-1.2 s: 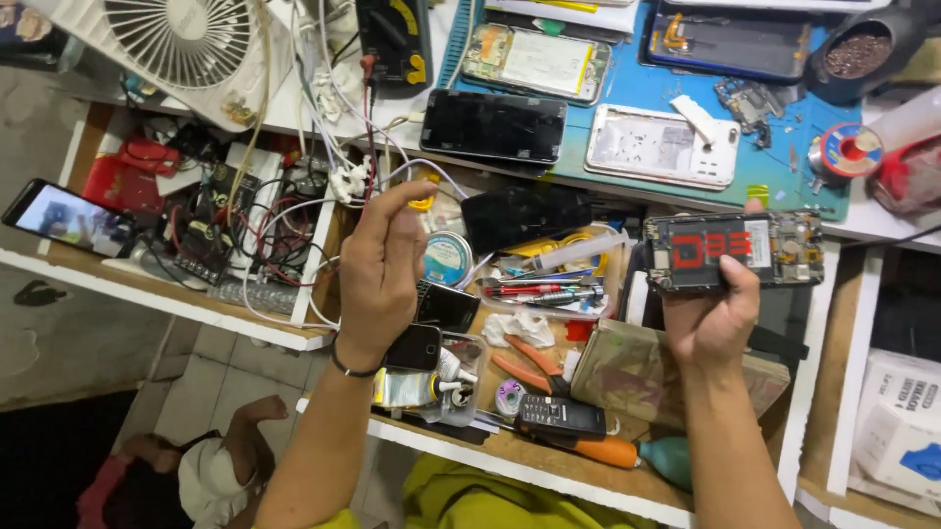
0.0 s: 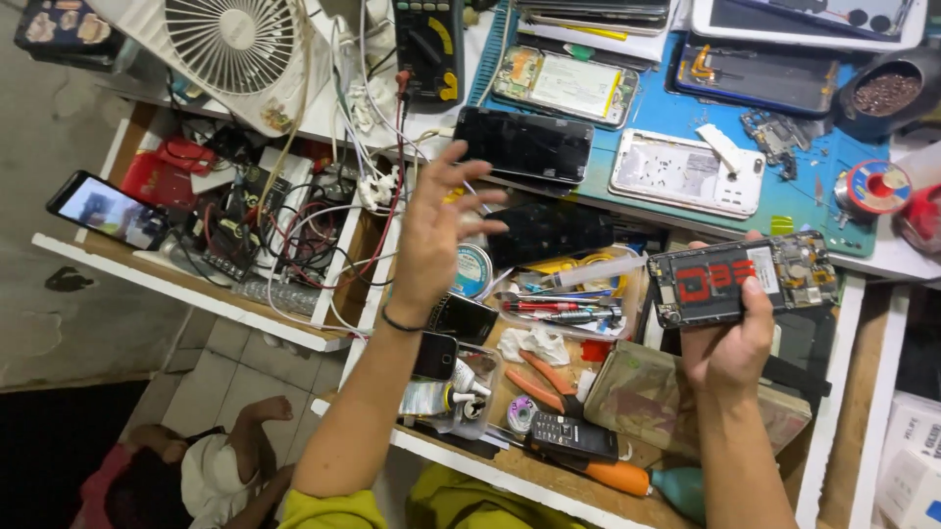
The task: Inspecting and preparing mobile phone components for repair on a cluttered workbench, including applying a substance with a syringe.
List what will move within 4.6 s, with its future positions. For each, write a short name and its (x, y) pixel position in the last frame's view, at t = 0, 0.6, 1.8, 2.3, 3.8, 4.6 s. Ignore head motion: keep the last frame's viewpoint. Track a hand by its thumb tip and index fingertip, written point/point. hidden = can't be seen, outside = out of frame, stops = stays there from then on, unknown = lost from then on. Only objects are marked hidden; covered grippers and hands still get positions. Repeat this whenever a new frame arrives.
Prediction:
opened phone with red-lettered battery: (743, 281) (741, 280) (657, 333) (674, 315) (640, 281) (636, 292)
pair of beige probe cables: (301, 100) (304, 65) (523, 101) (513, 115) (482, 79) (486, 83)
left hand: (457, 195)/(463, 145) (290, 174)/(295, 170) (613, 256)/(641, 256) (580, 273)/(592, 257) (628, 260)/(634, 237) (607, 263)/(596, 281)
right hand: (752, 281)/(749, 234) (754, 282)/(747, 235) (675, 327)/(615, 306) (698, 303)/(639, 273) (663, 272)/(631, 225) (645, 287)/(597, 274)

